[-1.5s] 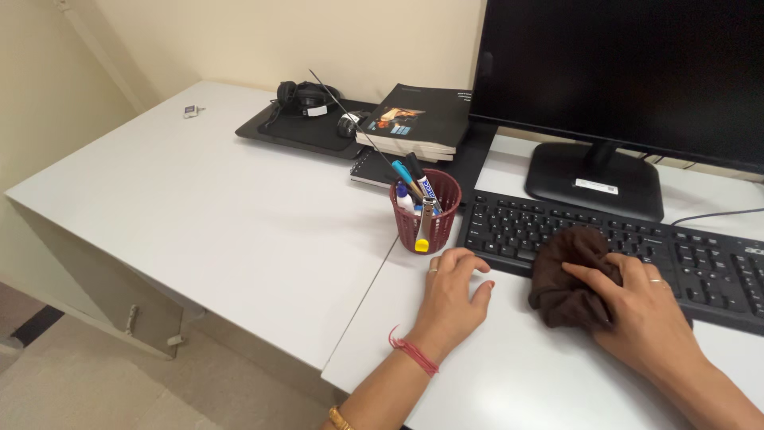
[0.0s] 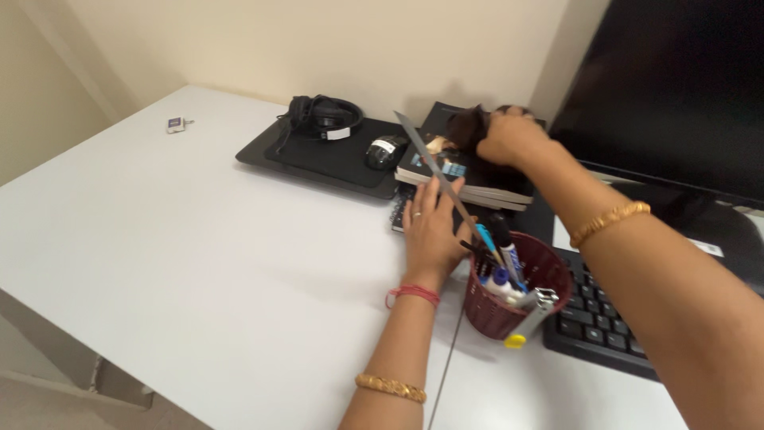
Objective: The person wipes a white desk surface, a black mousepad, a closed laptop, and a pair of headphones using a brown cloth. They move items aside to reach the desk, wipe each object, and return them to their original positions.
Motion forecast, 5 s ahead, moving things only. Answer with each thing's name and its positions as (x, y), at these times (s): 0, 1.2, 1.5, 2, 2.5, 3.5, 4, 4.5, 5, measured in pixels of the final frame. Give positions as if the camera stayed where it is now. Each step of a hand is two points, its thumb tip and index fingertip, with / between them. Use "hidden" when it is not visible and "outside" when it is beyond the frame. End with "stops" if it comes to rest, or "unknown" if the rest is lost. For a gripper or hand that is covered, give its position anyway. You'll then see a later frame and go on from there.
brown cloth: (473, 127) (581, 223) (550, 227) (546, 223) (542, 227) (544, 223) (628, 208) (401, 133) (389, 141)
black computer mouse with white label: (384, 150) (384, 150) (384, 150) (384, 150) (392, 148) (375, 183) (380, 171) stops
left hand: (474, 222)/(458, 181) (471, 223)/(464, 182) (466, 223)/(460, 181) (384, 138)/(370, 127) (404, 158)/(381, 139) (392, 176)/(356, 176) (398, 180)/(365, 162) (394, 178)/(363, 152) (395, 175)/(368, 156)
right hand: (486, 145)/(495, 120) (574, 247)/(570, 210) (542, 270)/(546, 219) (543, 269)/(549, 217) (536, 280)/(546, 222) (537, 275)/(548, 220) (602, 234)/(610, 209) (428, 160)/(394, 110) (409, 155)/(382, 134)

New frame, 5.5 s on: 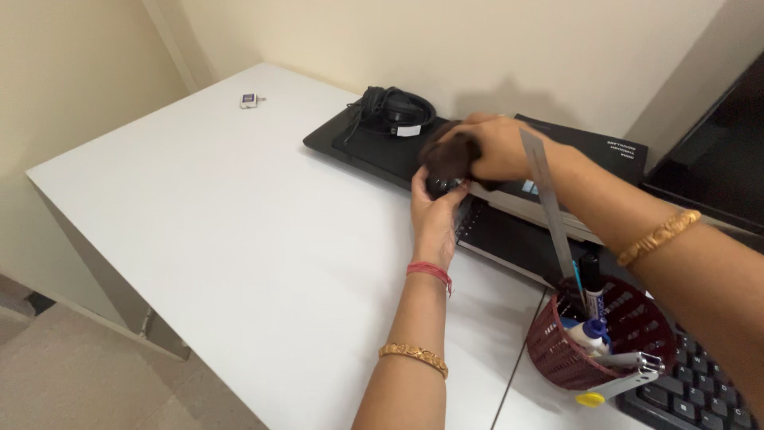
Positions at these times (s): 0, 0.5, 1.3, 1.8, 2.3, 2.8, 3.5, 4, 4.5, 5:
brown cloth: (451, 156) (442, 164) (474, 149) (472, 150) (490, 147) (514, 145) (600, 108) (658, 20) (392, 230) (409, 206)
closed black laptop: (377, 150) (377, 150) (377, 150) (377, 150) (377, 150) (377, 150) (377, 150) (377, 150) (377, 150) (408, 151)
left hand: (463, 188)/(435, 164) (462, 185)/(437, 163) (471, 188)/(444, 159) (472, 188)/(444, 160) (469, 185)/(440, 156) (452, 186)/(417, 163) (435, 185)/(416, 170) (361, 200)/(357, 193) (331, 214)/(331, 212) (332, 128)/(305, 132)
right hand: (474, 169)/(439, 147) (476, 177)/(436, 153) (477, 162)/(455, 143) (489, 165)/(465, 144) (513, 160)/(488, 141) (533, 168)/(517, 137) (576, 136)/(579, 117) (583, 49)/outside (377, 232)/(376, 228) (398, 210)/(397, 216)

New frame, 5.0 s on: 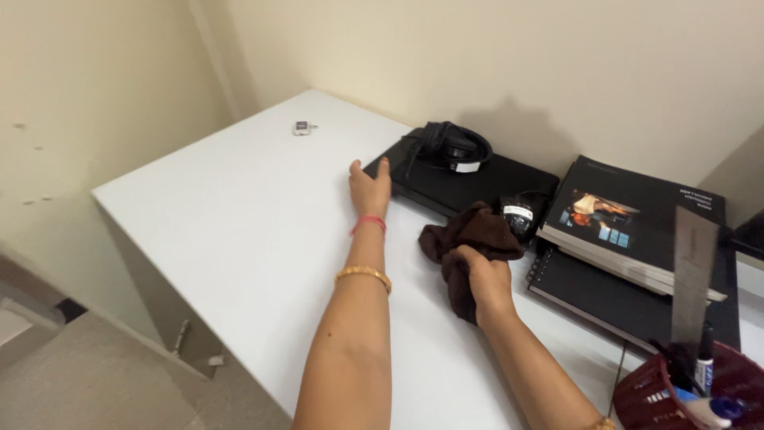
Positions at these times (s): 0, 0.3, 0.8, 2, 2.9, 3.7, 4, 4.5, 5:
brown cloth: (470, 245) (470, 244) (465, 249) (489, 299) (487, 296) (488, 293) (509, 271) (485, 283) (484, 284)
closed black laptop: (460, 185) (461, 188) (437, 195) (411, 236) stops
black wired headphones: (454, 147) (454, 147) (454, 147) (366, 207) (365, 183) (297, 192) (278, 210) (272, 212) (245, 171)
left hand: (385, 160)/(356, 162) (389, 168)/(372, 177) (362, 194)/(345, 208) (408, 214)/(357, 185) (392, 201)/(354, 186) (276, 234)/(296, 206) (266, 246)/(278, 219) (260, 225)/(261, 219) (271, 179)/(231, 187)
right hand: (460, 249)/(457, 254) (460, 246)/(451, 259) (461, 254)/(452, 258) (482, 305)/(477, 301) (478, 304)/(472, 301) (481, 302)/(474, 299) (496, 288)/(498, 268) (469, 299)/(478, 268) (464, 298)/(482, 261)

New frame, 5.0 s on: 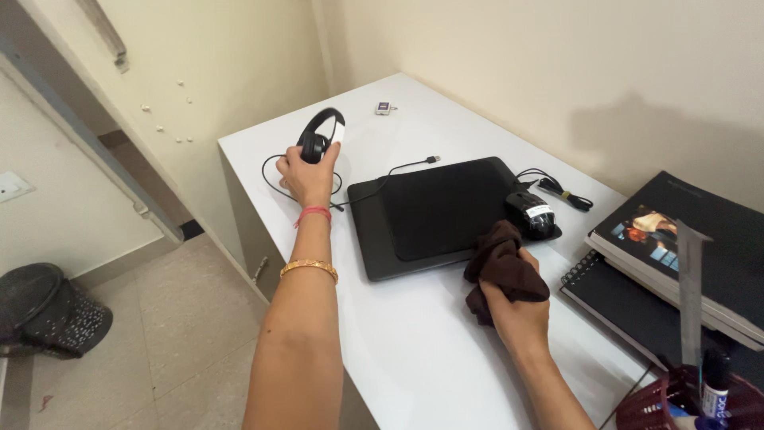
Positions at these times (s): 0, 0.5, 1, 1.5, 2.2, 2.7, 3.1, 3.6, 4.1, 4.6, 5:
brown cloth: (504, 269) (501, 267) (500, 266) (499, 269) (518, 270) (561, 323) (579, 359) (375, 366) (392, 420) (422, 377) (506, 310)
black wired headphones: (319, 137) (337, 166) stops
black mousepad: (446, 211) (446, 211) (444, 207) (446, 209) (432, 221) (418, 338) (448, 396) (460, 397) (457, 396) (442, 407) (442, 403)
left hand: (338, 147)/(306, 149) (358, 170)/(325, 159) (411, 200)/(374, 192) (411, 203)/(387, 202) (426, 160)/(407, 160) (359, 265)/(370, 236) (389, 384)/(352, 335) (379, 390)/(379, 365) (375, 394)/(362, 353) (365, 384)/(364, 348) (364, 378)/(360, 341)
right hand: (481, 277)/(508, 249) (479, 274)/(508, 245) (480, 278)/(508, 246) (479, 276)/(505, 245) (501, 279)/(506, 272) (541, 334)/(541, 319) (563, 380)/(595, 330) (387, 416)/(387, 357) outside/(398, 401) (446, 425)/(440, 356) (506, 340)/(513, 290)

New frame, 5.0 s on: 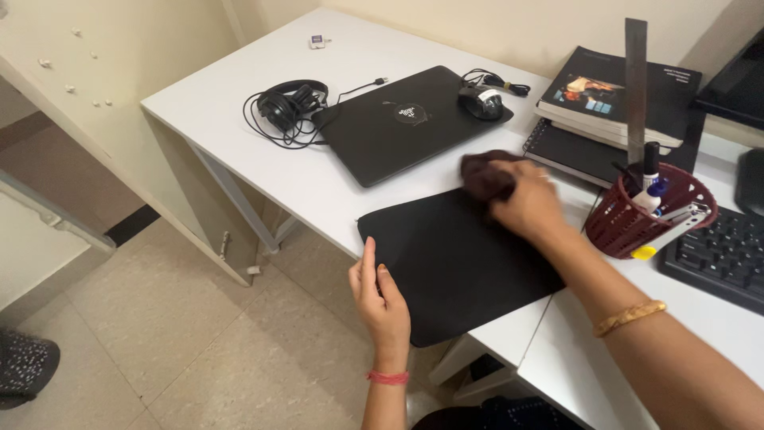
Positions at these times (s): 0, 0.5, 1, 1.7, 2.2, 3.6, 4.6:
brown cloth: (488, 177) (459, 182) (470, 218) (463, 257) (411, 274) (445, 219) (493, 213)
black mousepad: (456, 263) (454, 264) (452, 262) (453, 255) (462, 242) (454, 263) (456, 260)
left hand: (384, 269)/(371, 240) (385, 269)/(373, 239) (384, 268)/(374, 240) (383, 266)/(372, 238) (411, 267)/(375, 237) (383, 264)/(377, 238) (384, 260)/(378, 235)
right hand: (493, 201)/(491, 158) (469, 206)/(461, 171) (483, 252)/(470, 204) (495, 294)/(463, 240) (461, 294)/(426, 245) (472, 249)/(450, 212) (510, 248)/(498, 199)

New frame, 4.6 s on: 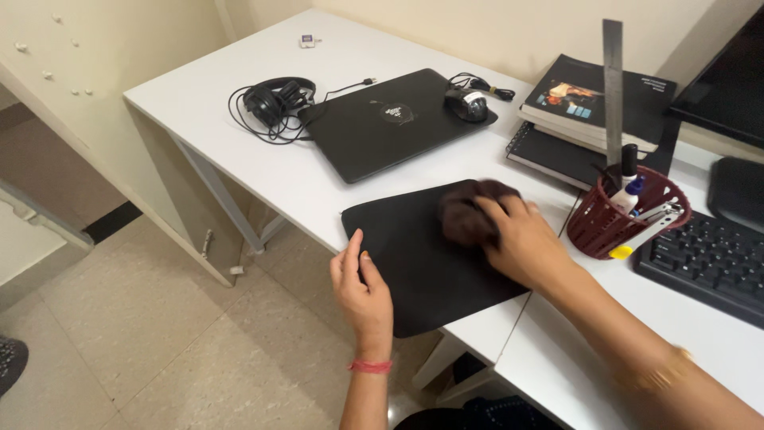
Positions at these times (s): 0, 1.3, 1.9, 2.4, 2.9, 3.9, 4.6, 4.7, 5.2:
brown cloth: (473, 211) (409, 235) (565, 247) (553, 248) (453, 242) (423, 230) (475, 232) (467, 225) (455, 223)
black mousepad: (436, 257) (286, 290) (428, 281) (453, 289) (444, 316) (470, 234) (435, 246) (430, 249) (449, 256)
left hand: (365, 256)/(359, 231) (251, 274)/(215, 229) (380, 294)/(327, 216) (381, 252)/(371, 222) (379, 248)/(368, 221) (450, 261)/(431, 221) (497, 280)/(475, 229) (487, 272)/(483, 234) (441, 250)/(449, 215)
right hand: (489, 246)/(478, 198) (446, 272)/(408, 225) (567, 273)/(556, 240) (546, 270)/(541, 255) (469, 269)/(457, 203) (416, 270)/(425, 182) (497, 194)/(492, 184) (494, 198)/(491, 184) (475, 215)/(475, 188)

